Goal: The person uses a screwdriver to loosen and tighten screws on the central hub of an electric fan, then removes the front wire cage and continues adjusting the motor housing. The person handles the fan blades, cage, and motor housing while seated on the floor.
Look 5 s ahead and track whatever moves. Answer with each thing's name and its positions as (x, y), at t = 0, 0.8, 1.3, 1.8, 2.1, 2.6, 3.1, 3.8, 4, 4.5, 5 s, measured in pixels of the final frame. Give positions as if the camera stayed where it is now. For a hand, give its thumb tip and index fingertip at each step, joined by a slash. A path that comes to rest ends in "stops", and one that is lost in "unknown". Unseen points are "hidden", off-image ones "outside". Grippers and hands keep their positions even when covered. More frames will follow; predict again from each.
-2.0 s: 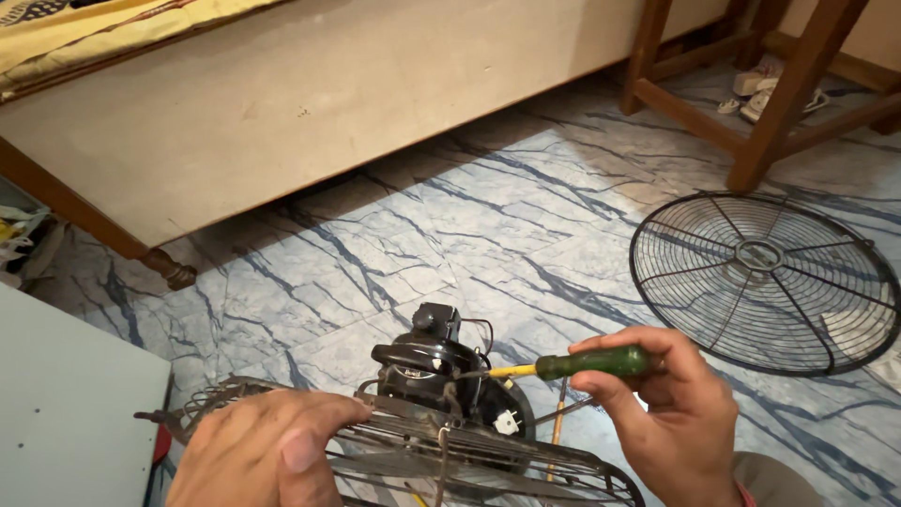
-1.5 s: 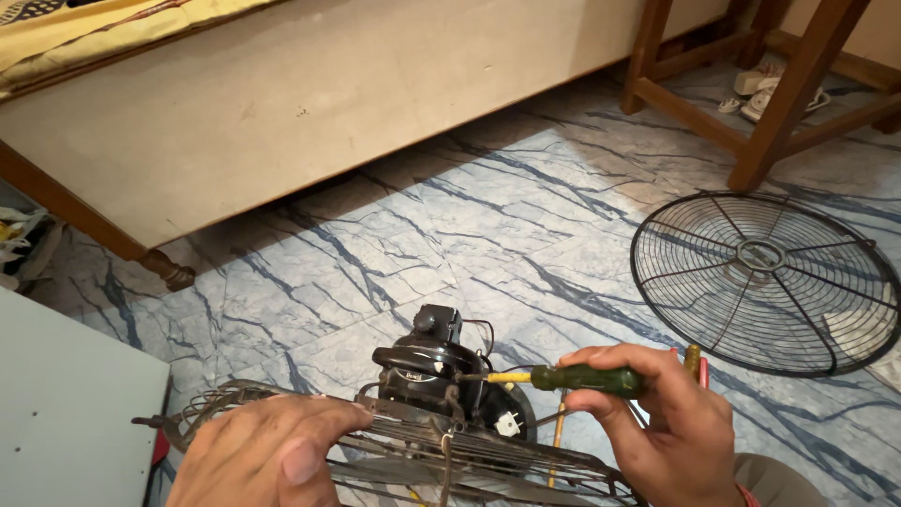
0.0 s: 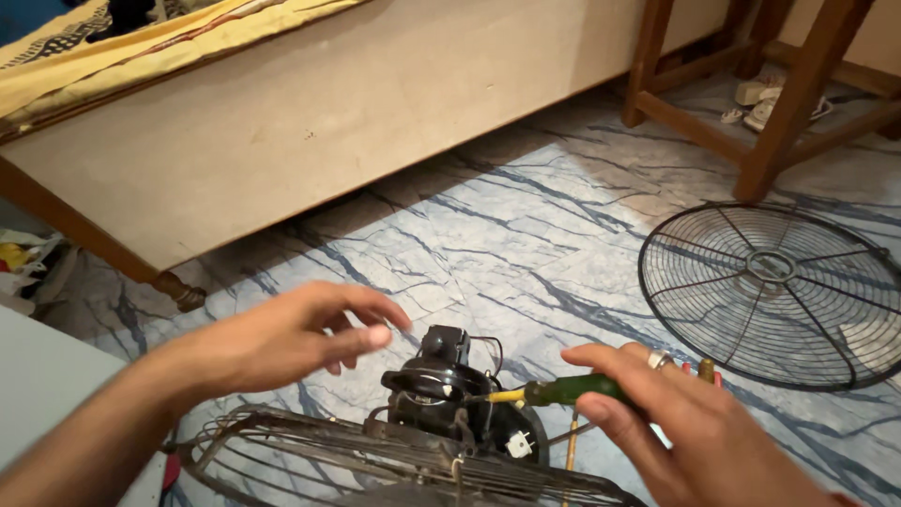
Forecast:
green-handled screwdriver with yellow shaft: (539, 393) (558, 396) (557, 401) (543, 399) (546, 396) (528, 390) (551, 387) (502, 384) (521, 374) (614, 405) (622, 417)
black table fan with rear cage: (436, 432) (431, 407) (447, 405) (441, 402) (448, 403) (448, 403) (449, 404) (451, 409) (450, 406) (454, 415) (452, 415)
left hand: (388, 335)/(404, 330) (435, 372)/(417, 407) (450, 376)/(443, 401) (448, 378)/(436, 401) (450, 379)/(445, 397) (452, 377)/(445, 399) (453, 380)/(457, 392) (447, 386)/(446, 403) (449, 383)/(457, 398) (445, 388)/(459, 398) (448, 389)/(457, 411)
right hand: (577, 407)/(566, 355) (568, 382)/(574, 397) (559, 399)/(557, 412) (539, 408)/(523, 413) (566, 408)/(551, 406) (587, 425)/(544, 381) (590, 403)/(536, 382) (560, 391)/(552, 363) (539, 369)/(515, 351) (634, 409)/(632, 409) (624, 429)/(630, 423)

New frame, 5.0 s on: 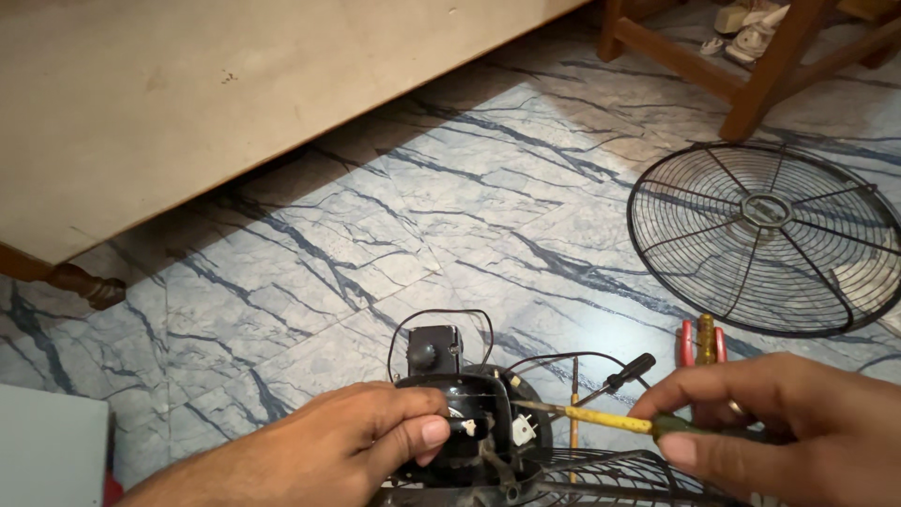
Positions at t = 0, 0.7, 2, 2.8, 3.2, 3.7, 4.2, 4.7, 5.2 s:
green-handled screwdriver with yellow shaft: (656, 427) (647, 428) (607, 437) (590, 434) (584, 436) (555, 424) (556, 430) (568, 421) (584, 440)
black table fan with rear cage: (456, 459) (460, 461) (459, 487) (447, 485) stops
left hand: (450, 430)/(459, 443) (440, 437)/(419, 468) (436, 414)/(415, 458) (440, 416)/(408, 460) (443, 417)/(410, 461) (447, 428)/(417, 465) stops
right hand: (663, 446)/(663, 430) (666, 450)/(650, 433) (621, 434)/(617, 452) (608, 435)/(609, 458) (605, 433)/(608, 466) (598, 418)/(615, 439) (591, 476)/(625, 439) (639, 483)/(609, 413) (615, 449)/(647, 463)

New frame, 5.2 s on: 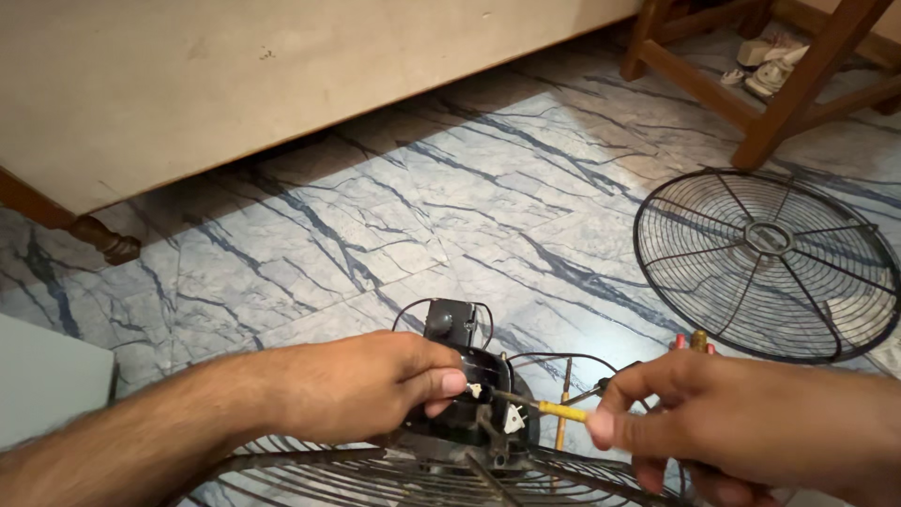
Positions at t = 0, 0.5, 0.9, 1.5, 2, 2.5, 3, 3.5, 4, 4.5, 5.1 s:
green-handled screwdriver with yellow shaft: (581, 415) (602, 418) (591, 424) (590, 424) (587, 423) (579, 424) (575, 408) (564, 405) (568, 406) (577, 403) (576, 410)
black table fan with rear cage: (455, 432) (456, 431) (457, 430) (460, 430) (460, 429) (457, 429) (459, 428) (453, 417) (447, 414) (455, 415) (464, 411)
left hand: (464, 385)/(430, 417) (463, 383)/(424, 419) (463, 383)/(427, 422) (463, 384)/(427, 423) (463, 383)/(426, 421) (460, 383)/(437, 426) (473, 383)/(437, 423) (478, 381)/(477, 399) (458, 384)/(445, 423) (461, 382)/(448, 421) (478, 386)/(462, 414)
right hand: (609, 423)/(636, 441) (619, 422)/(633, 437) (610, 432)/(616, 444) (611, 427)/(613, 440) (606, 425)/(615, 439) (589, 424)/(608, 459) (591, 402)/(621, 444) (571, 403)/(648, 459) (583, 420)/(652, 457) (582, 430)/(641, 419) (631, 408)/(617, 386)

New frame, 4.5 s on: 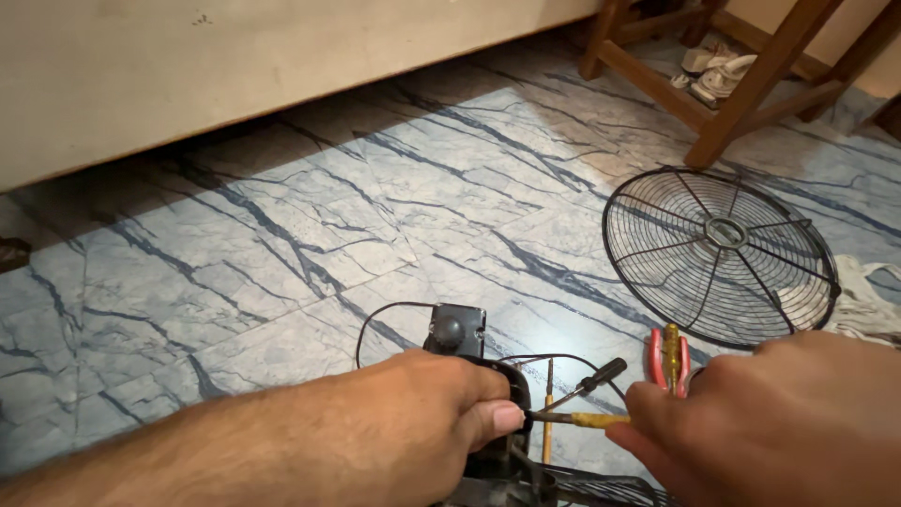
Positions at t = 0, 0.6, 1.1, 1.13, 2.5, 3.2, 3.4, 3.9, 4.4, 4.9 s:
green-handled screwdriver with yellow shaft: (614, 421) (605, 427) (586, 415) (587, 414) (635, 460) (603, 446) (625, 452) (564, 427) (558, 438) (624, 442)
black table fan with rear cage: (493, 455) (496, 445) (487, 447) (487, 448) (469, 489) (478, 455) (490, 456) (468, 465) (469, 465) (470, 458)
left hand: (502, 413)/(477, 460) (516, 415)/(488, 448) (513, 415)/(489, 447) (511, 415)/(488, 448) (550, 451)/(570, 447) (463, 437)/(478, 438) (429, 446)/(454, 458) (461, 434)/(474, 443) (460, 434)/(483, 440) (459, 434)/(470, 452)
right hand: (627, 453)/(690, 435) (665, 421)/(651, 398) (681, 378)/(625, 390) (679, 379)/(622, 391) outside/(606, 432) (634, 457)/(616, 461) (653, 475)/(605, 458) (702, 484)/(616, 437) (674, 430)/(657, 427) (632, 476)/(671, 477)

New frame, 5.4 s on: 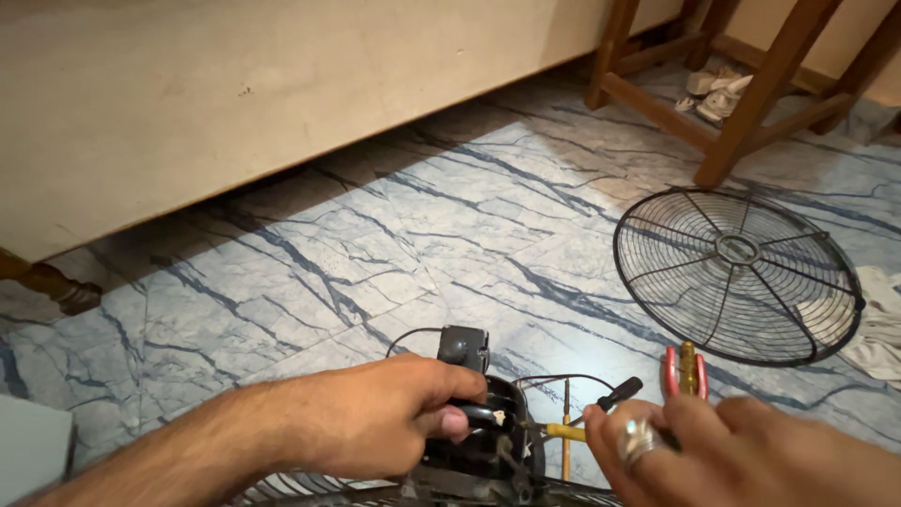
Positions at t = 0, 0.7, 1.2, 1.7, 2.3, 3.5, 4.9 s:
green-handled screwdriver with yellow shaft: (577, 434) (625, 414) (620, 428) (632, 403) (630, 419) (713, 410) (621, 480)
black table fan with rear cage: (472, 451) (476, 454) (480, 456) (483, 460) (486, 459) outside outside
left hand: (466, 430)/(474, 445) (468, 434)/(475, 439) (462, 437)/(475, 434) (461, 439)/(470, 441) (463, 440)/(473, 445) outside outside
right hand: (650, 456)/(592, 417) (686, 454)/(667, 375) (685, 425)/(657, 392) (699, 396)/(696, 353) (716, 424)/(689, 384) (762, 414)/(804, 376) (674, 491)/(747, 467)

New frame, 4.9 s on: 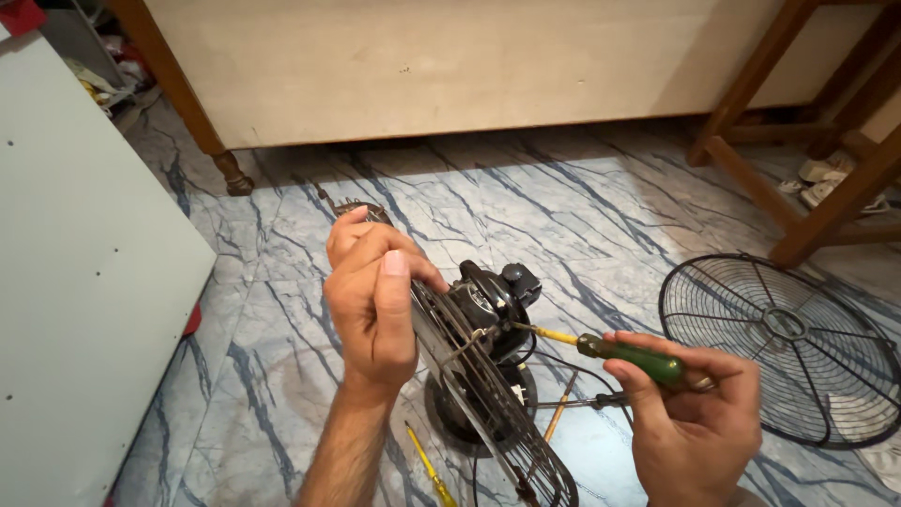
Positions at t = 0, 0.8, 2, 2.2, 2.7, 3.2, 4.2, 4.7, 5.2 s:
green-handled screwdriver with yellow shaft: (591, 345) (582, 345) (563, 352) (568, 351) (562, 344) (567, 333) stops
right hand: (624, 361)/(677, 350) (608, 358)/(664, 349) (583, 375)/(621, 355) (602, 369)/(620, 345) (576, 362)/(610, 320) (599, 347)/(613, 309) (592, 343)/(626, 301) (602, 340)/(618, 299) (612, 343)/(640, 307)

